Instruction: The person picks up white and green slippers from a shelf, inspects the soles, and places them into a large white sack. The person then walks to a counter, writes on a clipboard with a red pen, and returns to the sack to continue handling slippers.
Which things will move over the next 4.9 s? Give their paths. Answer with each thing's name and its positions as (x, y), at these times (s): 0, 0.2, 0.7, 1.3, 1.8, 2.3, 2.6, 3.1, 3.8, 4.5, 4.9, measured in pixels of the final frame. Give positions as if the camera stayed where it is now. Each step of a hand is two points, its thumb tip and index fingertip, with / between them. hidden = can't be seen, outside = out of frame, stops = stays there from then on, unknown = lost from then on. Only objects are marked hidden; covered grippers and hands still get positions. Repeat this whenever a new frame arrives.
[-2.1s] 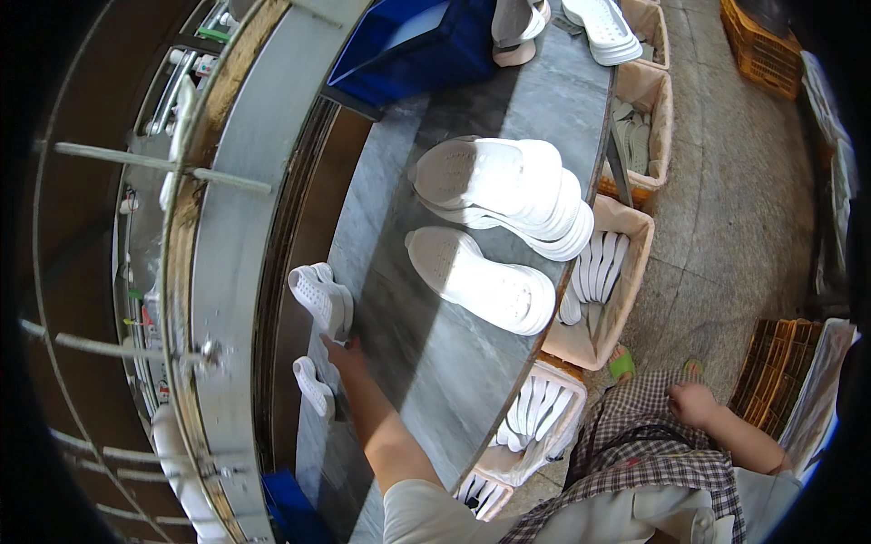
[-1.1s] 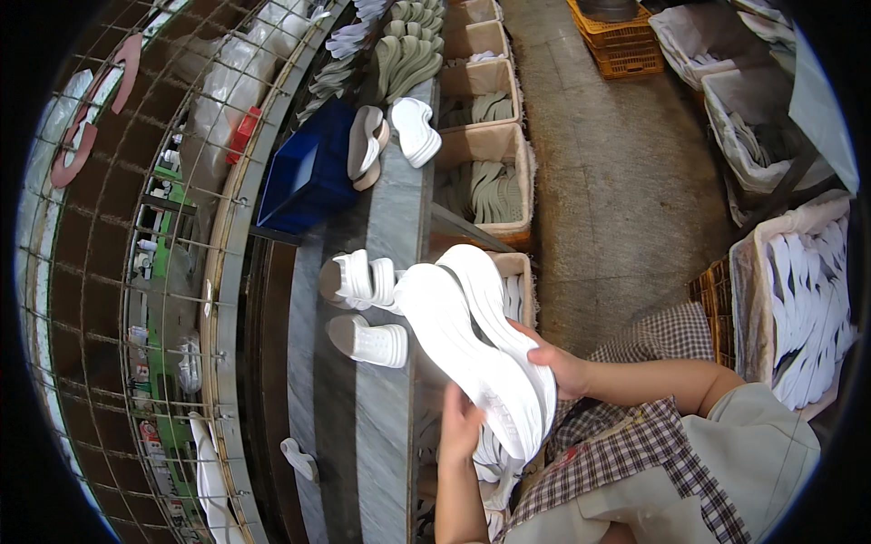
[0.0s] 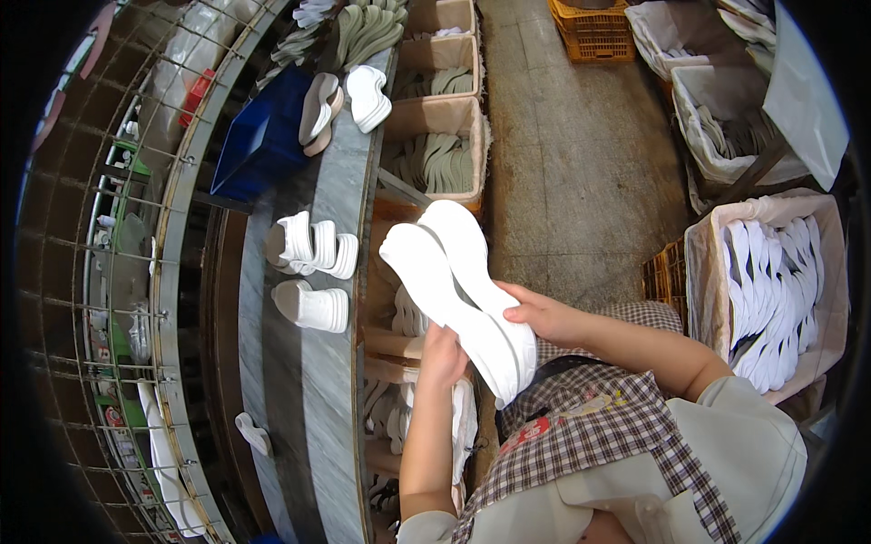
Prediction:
white shoe sole with grey tread: (444, 307) (438, 306) (435, 324) (422, 313) (409, 312) (404, 328) (290, 338) (282, 301) hidden hidden hidden
white shoe sole with grey tread: (483, 283) (477, 272) (474, 272) (478, 264) (527, 233) (434, 301) (314, 318) (304, 304) hidden hidden hidden
left hand: (459, 310)/(461, 291) (460, 310)/(456, 285) (454, 301)/(445, 278) (441, 304)/(463, 286) (406, 314)/(438, 294) (420, 303)/(445, 286) (288, 326)/(309, 312) (264, 301)/(278, 309) (346, 82)/(339, 73) (323, 41)/(315, 44) (304, 64)/(295, 73)
right hand: (502, 311)/(484, 290) (504, 322)/(488, 285) (512, 326)/(489, 278) (522, 304)/(497, 263) (576, 242)/(529, 239) (473, 327)/(452, 292) (481, 310)/(470, 289) (557, 296)/(555, 284) (555, 179)/(553, 179) (540, 71)/(538, 72) (526, 42)/(525, 43)

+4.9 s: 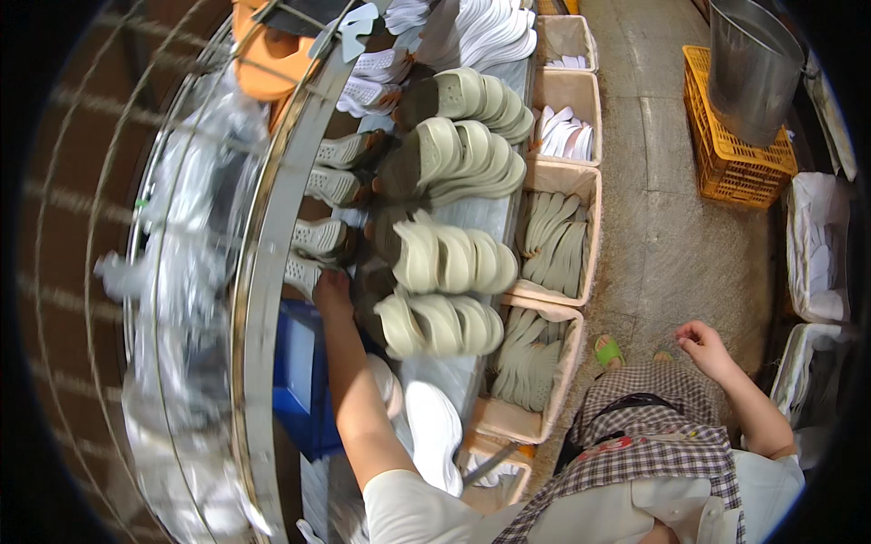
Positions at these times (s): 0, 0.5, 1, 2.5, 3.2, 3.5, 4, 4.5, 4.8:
bunch of three green soles: (324, 239) (315, 242) (301, 248) (632, 363) (644, 364) (638, 342) (643, 335) (662, 323) (679, 336)
left hand: (334, 268)/(325, 266) (347, 245)/(337, 247) (298, 278)/(306, 265) (592, 351)/(595, 342) (615, 351)/(635, 347) (608, 351)/(599, 332) (615, 346)/(609, 322) (637, 334)/(621, 309) (645, 364)/(636, 328)
right hand: (681, 342)/(680, 338) (639, 344)/(640, 339) (643, 329)/(642, 322) (662, 325)/(631, 350) (663, 328)/(644, 353) (675, 334)/(650, 311) (692, 351)/(671, 302) (723, 313)/(711, 313) (742, 340)/(708, 294)

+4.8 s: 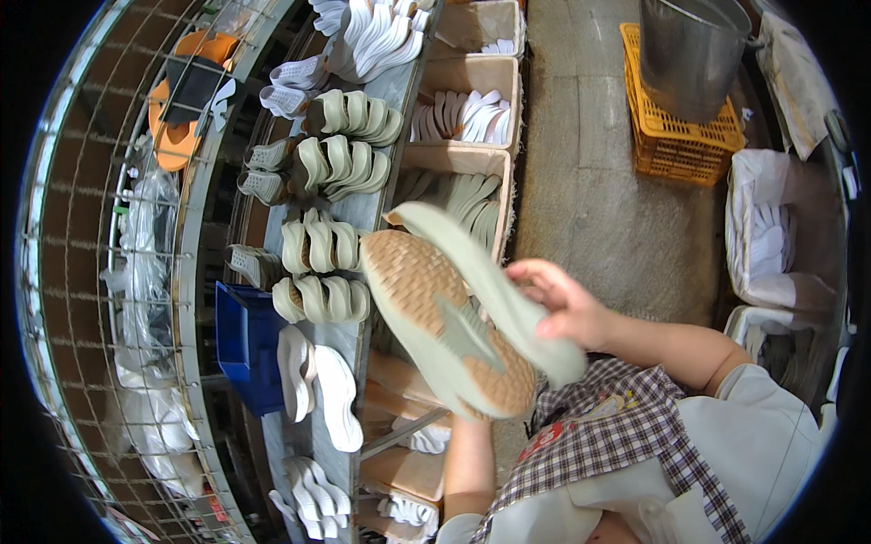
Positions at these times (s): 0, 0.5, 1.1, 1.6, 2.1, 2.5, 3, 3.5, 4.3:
bunch of three green soles: (465, 316) (427, 333) (500, 291) (518, 268) (510, 273) (499, 277) (419, 334) (428, 318) (451, 315)
left hand: (468, 338)/(472, 305) (431, 361)/(442, 319) (424, 337)/(433, 323) (415, 340)/(418, 309) (410, 337)/(413, 306) (411, 327)/(416, 300) (431, 338)/(443, 303) (436, 340)/(444, 298) (437, 330)/(432, 291)
right hand: (538, 327)/(509, 278) (575, 285)/(523, 255) (565, 283)/(514, 265) (575, 268)/(525, 260) (559, 272)/(517, 265) (545, 273)/(499, 257) (477, 304)/(437, 298) (467, 347)/(456, 280) (528, 316)/(487, 270)

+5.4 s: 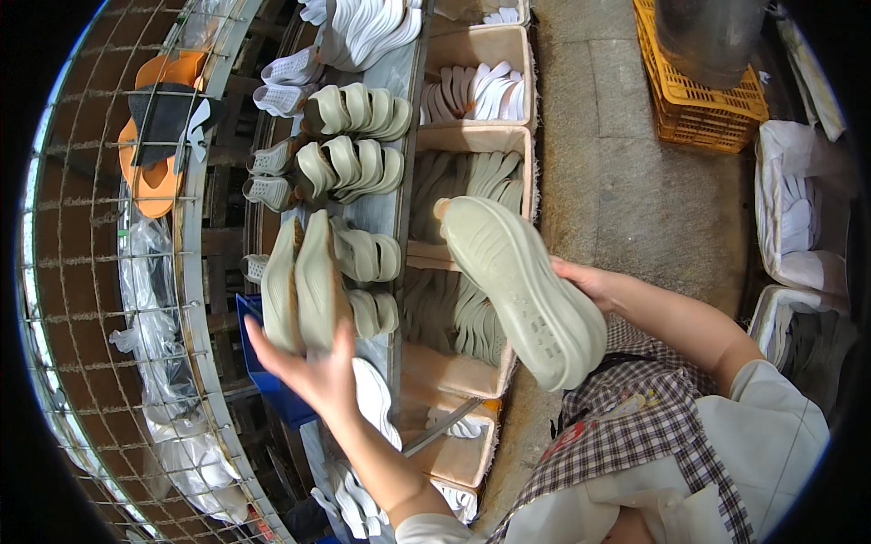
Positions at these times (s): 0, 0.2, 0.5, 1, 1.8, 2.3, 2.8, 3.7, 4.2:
bunch of three green soles: (525, 292) (547, 311) (581, 324) (623, 364) (490, 313) (497, 324) stops
bunch of three green soles: (256, 269) (256, 269) (256, 269) (256, 269) (256, 269) (256, 269) (256, 269) (248, 295) (264, 350)
pair of green soles: (301, 286) (481, 304) (549, 339) (611, 403) (467, 311) (475, 325) stops
left hand: (346, 323)/(246, 325) (522, 401)/(464, 376) (572, 420)/(529, 373) (546, 414)/(551, 375) (506, 348)/(481, 338) (496, 346)/(477, 335) (313, 392)/(285, 391) (259, 298)/(265, 290) (297, 431)/(311, 400)
right hand: (542, 262)/(520, 261) (531, 265)/(508, 279) (568, 277)/(556, 298) (590, 350)/(599, 372) (653, 330)/(657, 328) (624, 334)/(629, 331) (683, 304)/(687, 299) (683, 373)/(690, 367) (573, 306)/(561, 270)

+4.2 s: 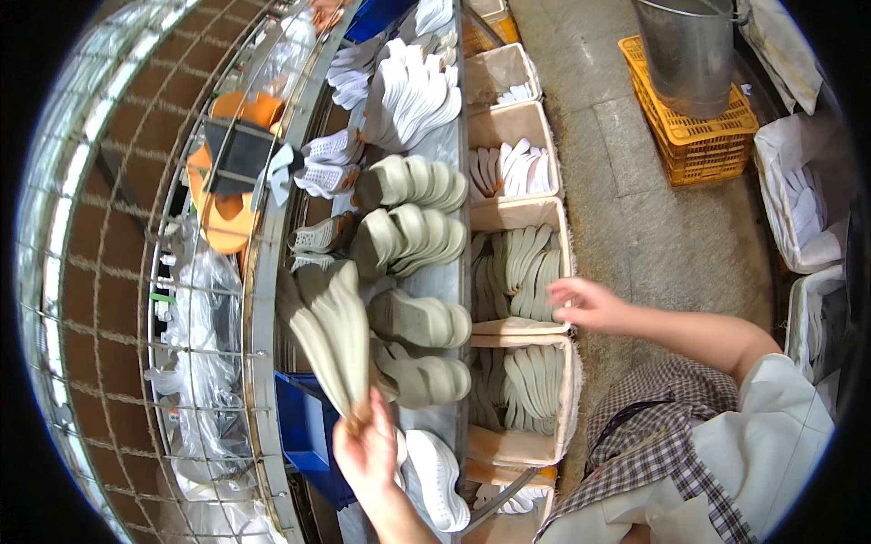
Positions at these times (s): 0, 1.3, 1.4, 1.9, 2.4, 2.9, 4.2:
bunch of three green soles: (331, 340) (621, 343) (619, 344) (585, 309) (568, 300) (578, 306) (600, 291)
left hand: (344, 415)/(359, 392) (599, 329)/(614, 328) (599, 332)/(613, 330) (581, 335)/(562, 310) (571, 336)/(562, 312) (582, 316)/(577, 300) (507, 387)/(528, 328)
right hand: (559, 316)/(549, 293) (649, 288)/(631, 322) (648, 288)/(630, 323) (642, 323)/(614, 291) (643, 346)/(614, 288) (639, 303)/(619, 285) (660, 283)/(609, 282)

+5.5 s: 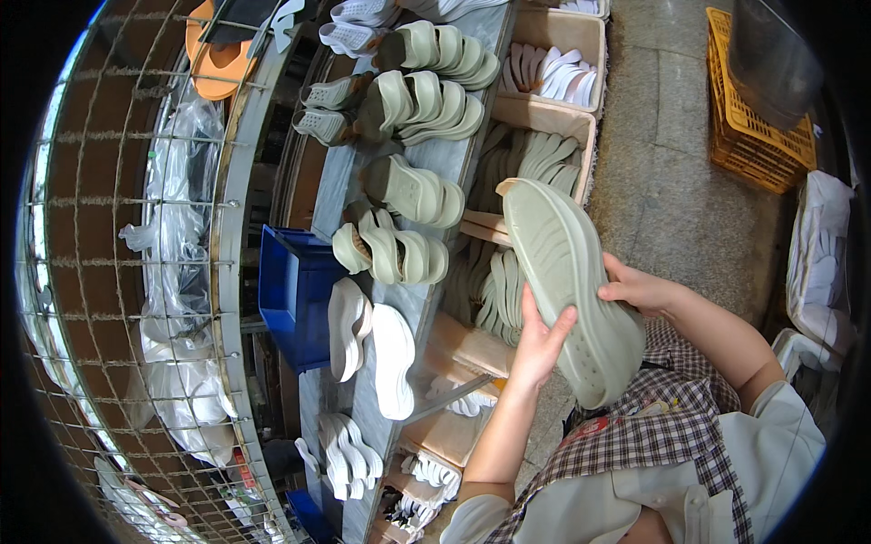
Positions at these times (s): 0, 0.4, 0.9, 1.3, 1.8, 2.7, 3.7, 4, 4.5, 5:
bunch of three green soles: (572, 292) (581, 290) (602, 285) (606, 288) (623, 288) (599, 316) (482, 317) stops
pair of green soles: (363, 249) (363, 249) (362, 245) (362, 239) (345, 318) (535, 321) (461, 304) stops
left hand: (569, 306)/(536, 272) (333, 267)/(367, 266) (349, 253)/(360, 248) (355, 238)/(370, 236) (341, 317)/(358, 288) (538, 342)/(515, 326) (452, 318)/(435, 304) (471, 318)/(448, 304) (436, 325)/(428, 321) (407, 366)/(400, 358)
right hand: (596, 293)/(584, 255) (598, 291)/(583, 258) (624, 284)/(609, 255) (628, 288)/(617, 255) (642, 289)/(632, 253) (613, 318)/(602, 283) (482, 322)/(487, 319) (505, 355)/(504, 358) (514, 357)/(515, 353) (550, 379)/(549, 379)

